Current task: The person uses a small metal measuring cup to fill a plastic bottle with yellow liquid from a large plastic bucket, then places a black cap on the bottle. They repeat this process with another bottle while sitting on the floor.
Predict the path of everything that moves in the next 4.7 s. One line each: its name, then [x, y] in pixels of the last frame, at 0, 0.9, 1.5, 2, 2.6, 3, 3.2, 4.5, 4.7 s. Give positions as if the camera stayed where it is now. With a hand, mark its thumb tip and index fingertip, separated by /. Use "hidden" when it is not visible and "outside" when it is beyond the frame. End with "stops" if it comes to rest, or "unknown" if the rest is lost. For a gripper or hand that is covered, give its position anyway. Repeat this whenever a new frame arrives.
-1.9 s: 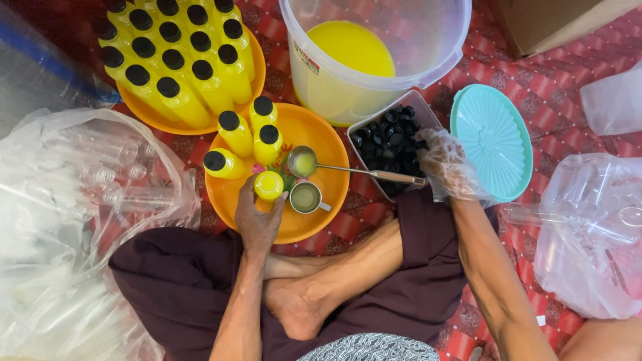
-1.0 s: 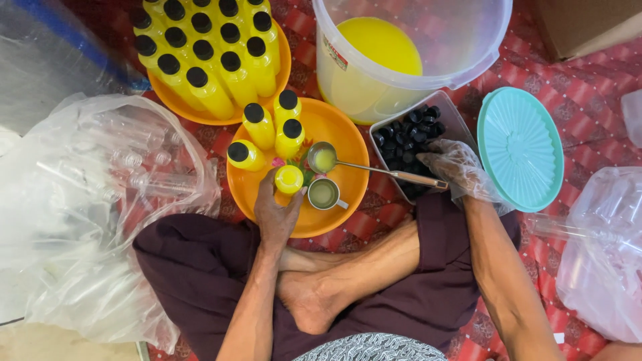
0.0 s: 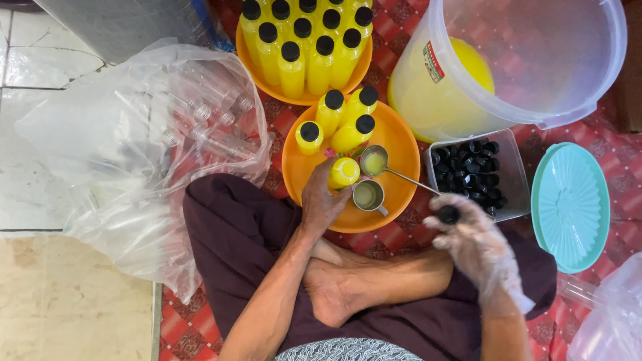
black bottle cap: [447, 214] [400, 187] [370, 170] [362, 171] [353, 171] stops
right hand: [449, 230]/[444, 204] [358, 165]/[354, 154] [362, 175]/[366, 159] [344, 181]/[344, 160] [345, 181]/[351, 160] [342, 185]/[344, 160] [343, 184]/[346, 159] [356, 185]/[353, 162] [352, 185]/[346, 162]

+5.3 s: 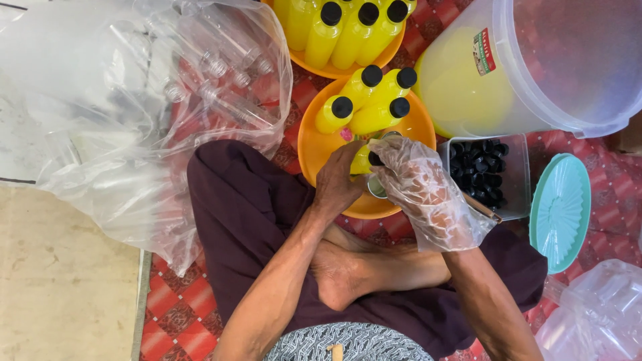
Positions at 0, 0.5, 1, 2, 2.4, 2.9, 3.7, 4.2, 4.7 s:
plastic bottle of yellow liquid: [361, 160] [362, 159] [363, 161] [348, 151] [334, 139] [332, 141] stops
black bottle cap: [375, 157] [378, 158] [378, 158] [357, 143] [338, 137] stops
left hand: [365, 176]/[361, 142] [366, 176]/[361, 142] [365, 177]/[364, 142] [346, 167]/[340, 133] [331, 157]/[322, 132] [314, 145]/[304, 120] [170, 107]/[158, 89] [192, 177]/[186, 155] [185, 169]/[173, 170]
right hand: [369, 171]/[373, 146] [381, 164]/[383, 134] [364, 175]/[377, 146] [349, 146]/[358, 148] [335, 143]/[344, 137] [338, 140]/[355, 129] [401, 167]/[403, 160] [409, 193]/[410, 184] [388, 177]/[389, 169]

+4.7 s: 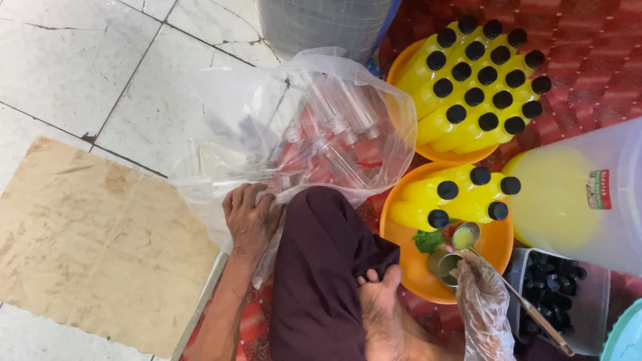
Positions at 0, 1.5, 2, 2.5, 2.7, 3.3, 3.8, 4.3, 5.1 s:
clear plastic bottle: hidden [452, 287] [433, 277] [429, 282] [435, 289] [440, 297] [441, 295] stops
metal ladle with wooden handle: [507, 285] [511, 289] [516, 280] [612, 329] outside outside outside outside outside
left hand: [281, 200]/[273, 199] [449, 290]/[455, 266] [431, 283]/[438, 258] [420, 293]/[432, 261] [430, 300]/[437, 268] [434, 296]/[444, 276] [436, 293]/[442, 273] stops
right hand: [457, 265]/[459, 256] [532, 335]/[539, 322] [540, 312]/[542, 306] outside outside outside outside outside outside

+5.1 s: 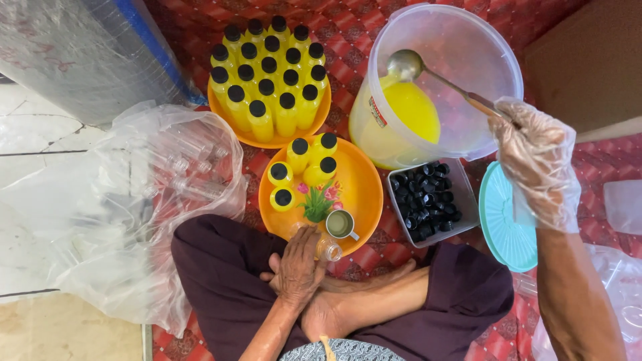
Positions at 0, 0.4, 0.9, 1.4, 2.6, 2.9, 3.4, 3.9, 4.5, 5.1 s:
clear plastic bottle: [325, 248] [325, 248] [325, 249] [322, 247] [319, 246] [314, 245] [325, 255] [337, 253] [331, 247] [331, 244]
metal ladle with wooden handle: [453, 87] [459, 94] [446, 128] [440, 188] [374, 204] stops
small metal measuring cup: [339, 224] [339, 224] [339, 224] [339, 224] [342, 222] [353, 222] [385, 215] [439, 78] [390, 90] [398, 71]
left hand: [324, 252]/[318, 231] [323, 254]/[318, 231] [323, 251]/[318, 231] [320, 254]/[315, 231] [324, 251]/[313, 229] [319, 250]/[308, 230] [322, 257]/[319, 237] [331, 255]/[331, 235] [317, 251]/[319, 229] [326, 251]/[322, 228]
right hand: [495, 116]/[495, 107] [496, 143]/[495, 131] [487, 166]/[485, 152] [501, 228]/[501, 219] [352, 234]/[353, 229] [363, 235]/[362, 232] [402, 240]/[393, 239] [457, 100]/[453, 106] [402, 71]/[404, 75] [421, 95]/[415, 96]

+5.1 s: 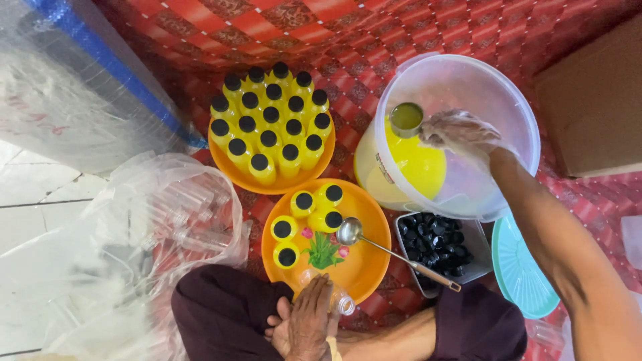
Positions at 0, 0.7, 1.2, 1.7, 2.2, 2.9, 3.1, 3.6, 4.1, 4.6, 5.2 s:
clear plastic bottle: [338, 299] [336, 290] [327, 293] [345, 315] [339, 272] [333, 265] [332, 262] [333, 259] stops
small metal measuring cup: [406, 118] [436, 205] [388, 253] [395, 247] [379, 216] [373, 213] [365, 222] [361, 236] [364, 228] [365, 236] [363, 253]
left hand: [333, 305]/[329, 282] [344, 299]/[328, 274] [339, 298]/[319, 278] [353, 325]/[341, 292] [347, 288]/[336, 259] [342, 283]/[327, 254] [341, 277]/[327, 249] [345, 271]/[330, 245] stops
right hand: [430, 144]/[424, 144] [453, 231]/[452, 232] [415, 262]/[416, 260] [412, 260]/[415, 255] [399, 246]/[404, 239] [372, 240]/[379, 236] [380, 245]/[380, 238] [383, 250]/[376, 244] [384, 240]/[380, 237] [377, 243]/[377, 246] [379, 260]/[380, 263]

